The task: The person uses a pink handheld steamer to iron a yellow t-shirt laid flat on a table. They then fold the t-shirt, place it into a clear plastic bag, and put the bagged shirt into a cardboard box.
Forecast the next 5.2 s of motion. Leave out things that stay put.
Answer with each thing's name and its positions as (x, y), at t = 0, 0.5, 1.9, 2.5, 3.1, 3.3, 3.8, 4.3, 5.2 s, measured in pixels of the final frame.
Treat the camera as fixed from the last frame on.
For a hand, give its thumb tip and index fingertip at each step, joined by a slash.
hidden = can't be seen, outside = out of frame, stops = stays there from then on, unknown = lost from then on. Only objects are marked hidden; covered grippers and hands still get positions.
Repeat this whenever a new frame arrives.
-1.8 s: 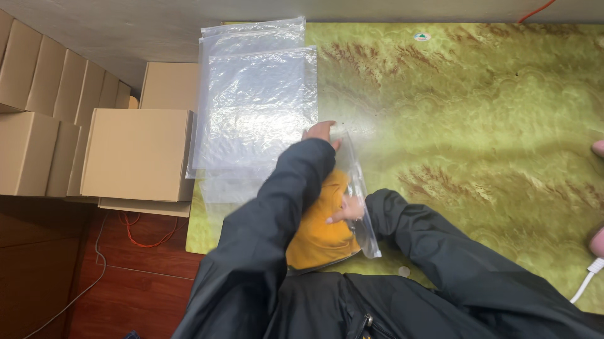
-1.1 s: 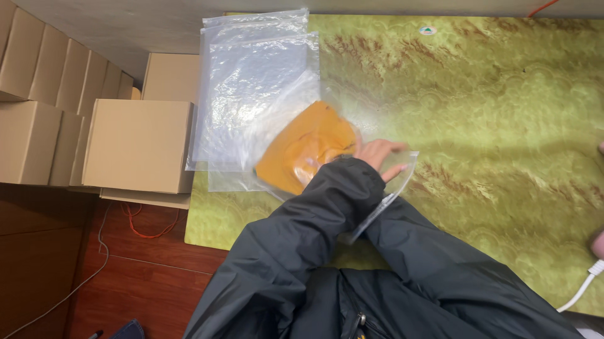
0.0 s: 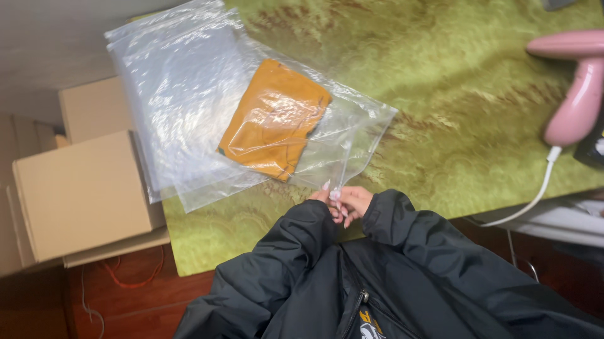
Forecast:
folded yellow t-shirt: (275, 120) (278, 116) (279, 121) (299, 151) (326, 154) (325, 145) (307, 117) (293, 137) (273, 224)
clear plastic zip bag: (304, 127) (307, 121) (307, 126) (330, 158) (353, 151) (350, 143) (339, 72) (298, 88) (287, 175)
left hand: (330, 182)/(334, 194) (343, 174)/(345, 187) (347, 192)/(349, 205) (333, 224)/(326, 252) (370, 107)/(358, 72) (373, 92)/(366, 74) (281, 38)/(265, 10) (231, 113)/(240, 99) (190, 235)/(186, 234)
right hand: (331, 193)/(335, 206) (342, 175)/(343, 189) (364, 156)/(359, 164) (422, 81)/(418, 90) (329, 195)/(335, 219) (334, 174)/(333, 200) (333, 115)/(345, 114) (328, 104)/(337, 84) (385, 127)/(404, 77)

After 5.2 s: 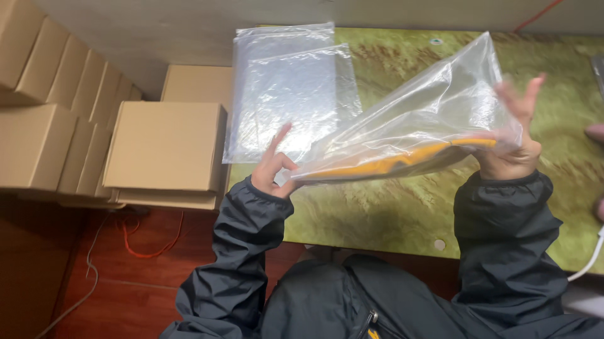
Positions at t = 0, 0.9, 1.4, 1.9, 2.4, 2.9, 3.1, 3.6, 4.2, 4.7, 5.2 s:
folded yellow t-shirt: (396, 162) (307, 170) stops
clear plastic zip bag: (420, 127) (310, 170) stops
brown cardboard box: (197, 88) (197, 88) (197, 88) (197, 88) (209, 92) (204, 92) (201, 89) (192, 80) (192, 76) (152, 60) (234, 52)
left hand: (299, 170)/(292, 170) (235, 146)/(234, 135) (86, 100)/(89, 90) (147, 74)/(149, 76) (172, 93)/(170, 101) (166, 82)/(166, 97) (159, 82)/(158, 95) (152, 87)/(149, 85) (151, 87)/(150, 91) (87, 64)/(100, 77) (139, 67)/(156, 67)
right hand: (482, 133)/(517, 91) (276, 131)/(287, 99) (166, 59)/(169, 41) (213, 79)/(233, 74) (225, 93)/(242, 100) (223, 84)/(241, 95) (224, 84)/(239, 93) (211, 89)/(229, 87) (208, 88)/(225, 85) (175, 53)/(198, 65) (267, 91)/(286, 84)

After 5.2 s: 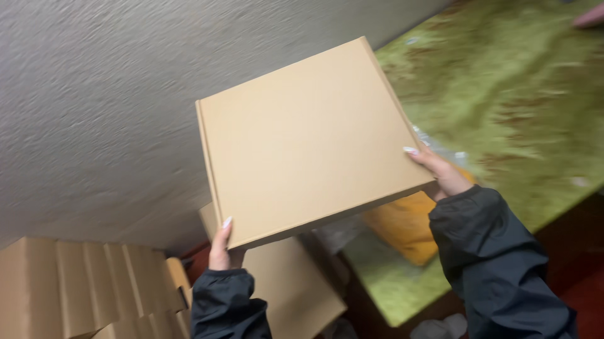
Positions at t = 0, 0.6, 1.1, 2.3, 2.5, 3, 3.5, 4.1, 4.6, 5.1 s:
folded yellow t-shirt: (411, 224) (411, 224) (411, 224) (411, 224) (411, 224) (411, 224) (401, 203) (415, 202) (435, 146) (490, 68)
clear plastic zip bag: (411, 224) (411, 224) (411, 224) (411, 224) (411, 224) (411, 224) (399, 205) (412, 202) (429, 146) (486, 68)
brown cardboard box: (310, 146) (431, 82) (487, 115) (483, 76) (480, 68) (446, 75) (461, 62) stops
left hand: (230, 222)/(235, 210) (364, 140)/(349, 132) (476, 138)/(442, 134) (486, 81)/(450, 75) outside/(425, 5) (389, 161)/(372, 165) (385, 204)/(356, 237) (386, 214)/(374, 223) (402, 187)/(394, 193) (446, 87)/(407, 90)
right hand: (406, 153)/(397, 139) outside/(559, 62) outside outside outside outside (441, 162)/(424, 133) (433, 167)/(430, 155) (468, 111)/(463, 95) (487, 36)/(477, 28)

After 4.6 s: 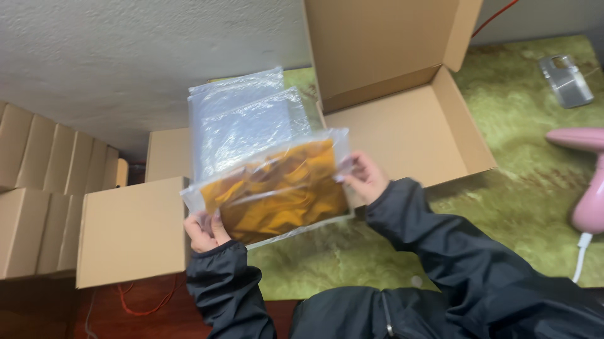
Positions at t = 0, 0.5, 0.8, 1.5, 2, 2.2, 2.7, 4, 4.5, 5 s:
folded yellow t-shirt: (277, 191) (406, 143) (413, 138) (413, 138) hidden hidden hidden hidden hidden hidden
clear plastic zip bag: (276, 188) (404, 140) (413, 136) (413, 136) hidden hidden hidden hidden hidden hidden
brown cardboard box: (401, 122) (401, 122) (401, 122) (412, 121) (405, 154) (401, 154) (398, 154) (399, 159) (397, 158) (399, 147)
left hand: (220, 211)/(209, 213) (361, 140)/(328, 123) (308, 83)/(284, 75) (310, 90)/(320, 81) (377, 208)/(336, 182) (367, 198)/(344, 197) (338, 192)/(331, 196) (351, 204)/(331, 201) (357, 212)/(334, 203) (350, 191)/(331, 199)
right hand: (337, 175)/(345, 158) (433, 108)/(435, 94) (508, 1)/(500, 3) (516, 33)/(526, 38) (491, 182)/(491, 147) (486, 182)/(488, 157) (478, 188)/(488, 174) (469, 203)/(474, 186) (469, 205)/(474, 188) (478, 169)/(483, 175)

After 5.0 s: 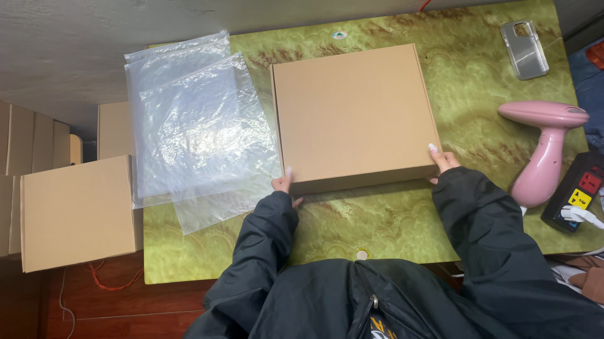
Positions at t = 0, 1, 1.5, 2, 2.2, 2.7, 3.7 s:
brown cardboard box: (355, 118) (273, 165) (163, 265) (5, 303) outside (20, 236) (42, 211)
left hand: (298, 165)/(283, 174) (191, 236)/(199, 221) outside/(112, 330) outside outside outside (3, 245)/(20, 236)
right hand: (423, 142)/(431, 147) (377, 215)/(380, 187) (274, 286)/(277, 246) (104, 302)/(122, 264) (86, 286)/(113, 255) (84, 235)/(111, 213) (70, 240)/(102, 227)

